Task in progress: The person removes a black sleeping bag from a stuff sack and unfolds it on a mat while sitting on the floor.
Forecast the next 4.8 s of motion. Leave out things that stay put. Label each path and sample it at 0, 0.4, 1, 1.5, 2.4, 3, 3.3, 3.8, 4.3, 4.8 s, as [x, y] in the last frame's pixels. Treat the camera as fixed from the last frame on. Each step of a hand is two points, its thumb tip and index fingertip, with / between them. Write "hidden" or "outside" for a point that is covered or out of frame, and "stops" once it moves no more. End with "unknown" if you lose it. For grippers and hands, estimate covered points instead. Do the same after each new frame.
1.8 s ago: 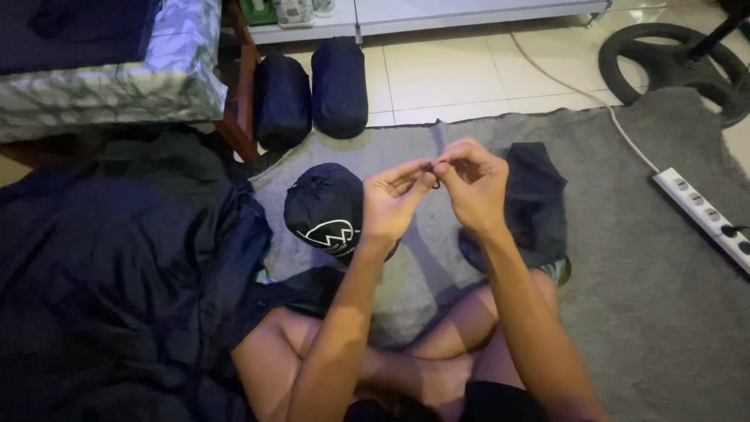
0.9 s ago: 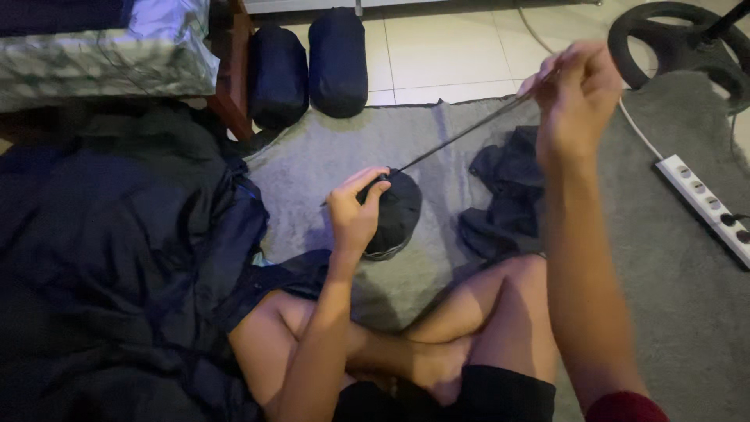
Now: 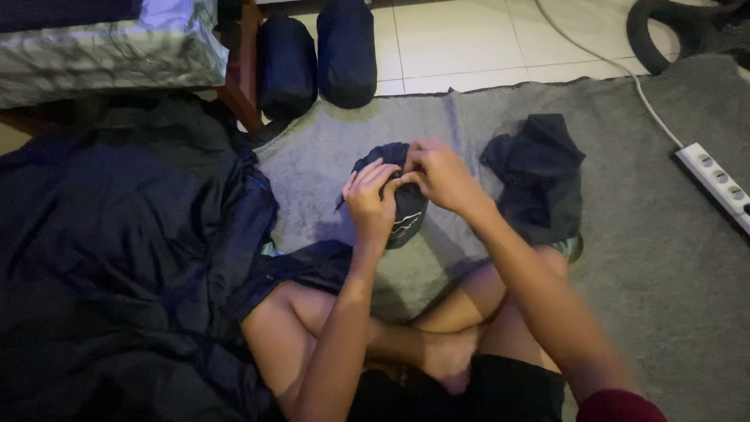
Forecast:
left hand: [404, 185]/[401, 175] [411, 189]/[407, 182] [387, 191]/[381, 199] [417, 185]/[407, 183] [406, 196]/[411, 190] [402, 196]/[407, 191] [400, 191]/[401, 189] [408, 187]/[411, 182] [399, 186]/[409, 183] [394, 176]/[394, 177]
right hand: [404, 185]/[409, 180] [425, 174]/[425, 175] [410, 172]/[414, 184] [395, 212]/[402, 222] [406, 175]/[401, 155] [407, 191]/[407, 186] [408, 187]/[409, 186] [404, 181]/[407, 179] [405, 185]/[407, 180] [404, 188]/[404, 173]

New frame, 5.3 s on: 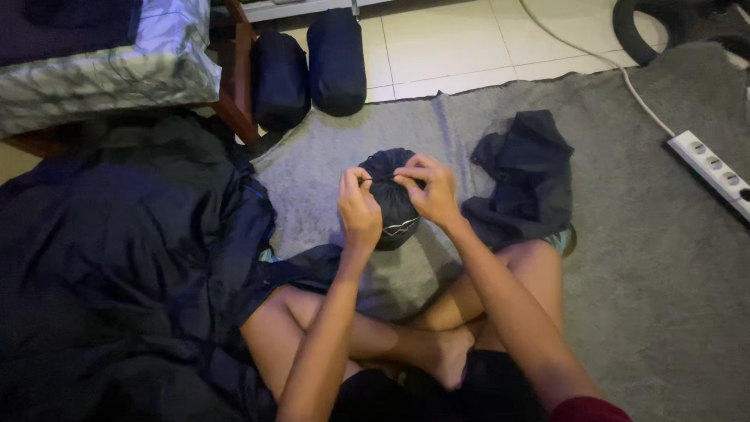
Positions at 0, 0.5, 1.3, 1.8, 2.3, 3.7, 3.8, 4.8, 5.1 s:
black stuff sack with white logo: [387, 199] [387, 199] [383, 188] [391, 200] [389, 193] [388, 62] [389, 59] [383, 72] [383, 72]
left hand: [364, 185]/[369, 188] [361, 197]/[362, 208] [400, 238]/[337, 179] [402, 202]/[363, 189] [360, 213]/[349, 185] [369, 197]/[349, 175] [371, 197]/[350, 177] [378, 223]/[361, 197] [358, 212]/[341, 198]
right hand: [395, 182]/[395, 180] [398, 185]/[399, 185] [395, 204]/[433, 148] [385, 228]/[418, 181] [385, 203]/[415, 177] [365, 107]/[395, 59] [369, 103]/[394, 52] [394, 229]/[392, 203] [382, 232]/[385, 205]

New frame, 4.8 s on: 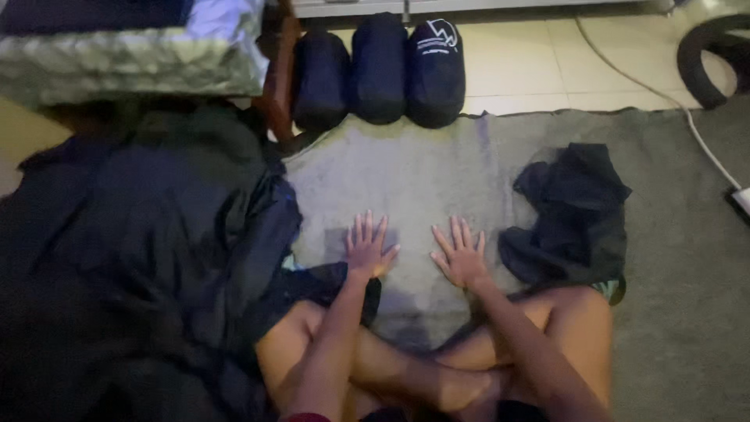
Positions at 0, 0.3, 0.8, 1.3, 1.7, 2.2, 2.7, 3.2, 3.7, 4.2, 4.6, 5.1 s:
loose black sleeping bag: [158, 211] [158, 211] [158, 211] [176, 235] [231, 237] [269, 209] [313, 216] [333, 214] [371, 213] [404, 214] [438, 214] [435, 207]
left hand: [409, 246]/[392, 212] [388, 231]/[370, 210] [272, 220]/[220, 203] [360, 195]/[346, 192] [440, 296]/[440, 261] [352, 236]/[356, 206] [404, 274]/[391, 224] [405, 258]/[412, 221] [343, 291]/[330, 248] [496, 244]/[505, 215] [505, 263]/[541, 223] [407, 260]/[392, 239]
right hand: [425, 256]/[427, 225] [412, 259]/[420, 227] [417, 274]/[423, 239] [406, 283]/[429, 238] [434, 241]/[446, 224] [470, 226]/[509, 216] [473, 246]/[477, 222] [442, 284]/[475, 213] [496, 223]/[502, 214] [442, 253]/[465, 223] [461, 241]/[517, 222] [406, 300]/[421, 234]

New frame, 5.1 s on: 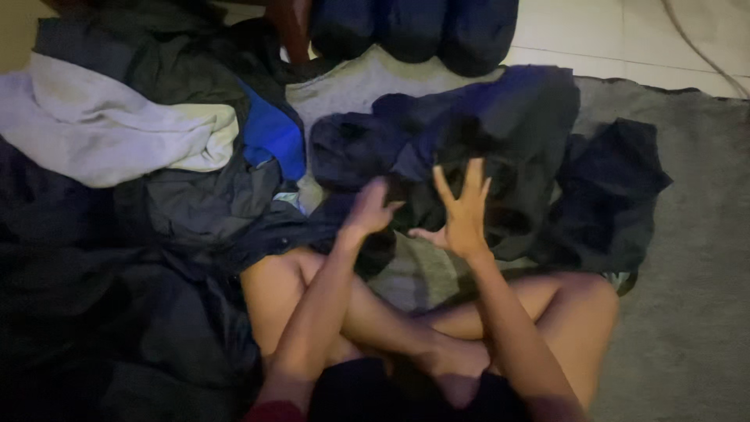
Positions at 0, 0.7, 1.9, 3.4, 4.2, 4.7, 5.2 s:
loose black sleeping bag: [451, 158] [469, 153] [468, 151] [446, 155] [460, 158] [461, 167] [454, 162]
left hand: [418, 204]/[405, 181] [386, 241]/[379, 188] [426, 228]/[407, 166] [373, 149]/[372, 146] [417, 175]/[402, 158] [337, 160]/[350, 156] [520, 313]/[532, 270]
right hand: [412, 242]/[437, 174] [459, 206]/[468, 178] [619, 160]/[666, 160] [503, 177]/[511, 149] [450, 189]/[473, 163] [582, 107]/[592, 112] [491, 113]/[516, 129]

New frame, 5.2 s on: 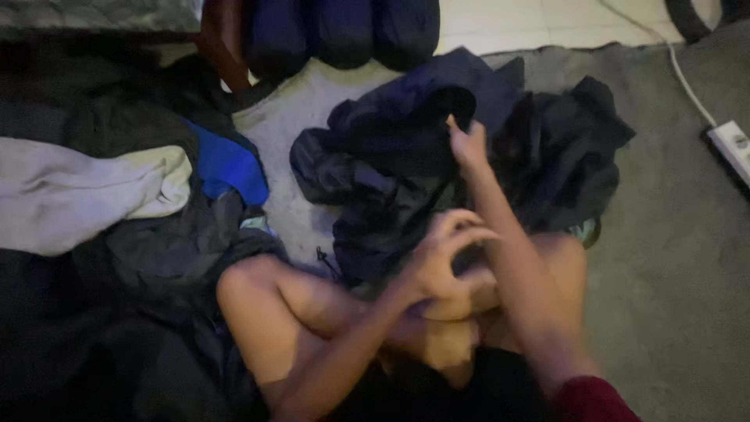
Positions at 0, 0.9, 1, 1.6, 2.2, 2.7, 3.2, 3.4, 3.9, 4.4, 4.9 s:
loose black sleeping bag: [410, 158] [400, 160] [399, 162] [402, 161] [402, 160] [420, 168] [416, 160] [419, 161] [425, 164] stops
left hand: [494, 288]/[496, 245] [482, 317]/[499, 246] [484, 303]/[502, 245] [475, 296]/[499, 244] [384, 215]/[352, 157] [396, 205]/[381, 201] [417, 216]/[382, 170] [414, 255]/[412, 248] [384, 183]/[333, 138] [397, 220]/[381, 212] [370, 222]/[353, 205]
right hand: [432, 106]/[461, 116] [433, 131]/[439, 146] [429, 125]/[440, 143] [432, 136]/[441, 150] [427, 145]/[453, 113] [473, 154]/[480, 129] [462, 177]/[468, 139] [418, 212]/[424, 171] [486, 163]/[497, 168] [498, 187]/[519, 147] [501, 158]/[495, 161]

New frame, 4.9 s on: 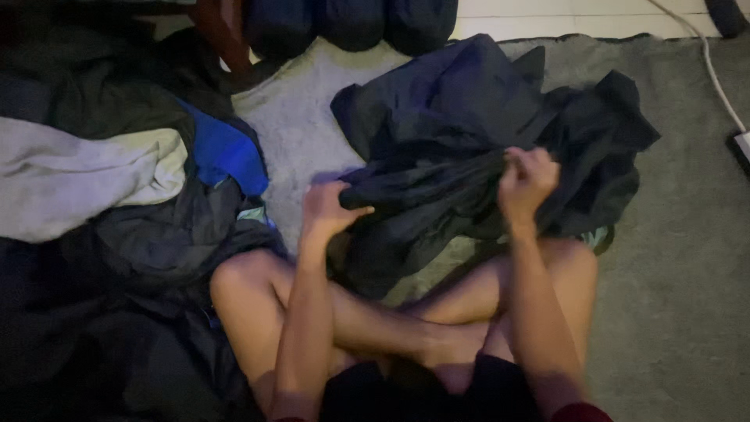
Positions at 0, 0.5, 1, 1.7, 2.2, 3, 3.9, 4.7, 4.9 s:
loose black sleeping bag: [436, 158] [434, 156] [436, 159] [419, 157] [416, 155] [383, 156] [348, 131] [361, 153] [362, 153]
left hand: [369, 216]/[353, 197] [411, 232]/[412, 199] [408, 244]/[410, 210] [356, 195]/[353, 178] [363, 189]/[337, 136] [398, 174]/[400, 165] [186, 94]/[190, 81] [447, 226]/[431, 229] [365, 189]/[365, 170]
right hand: [512, 155]/[506, 158] [434, 203]/[420, 195] [522, 151]/[513, 159] [411, 221]/[408, 178] [476, 174]/[479, 172] [401, 215]/[402, 175] [507, 149]/[518, 164] [488, 149]/[489, 134] [513, 144]/[529, 127]

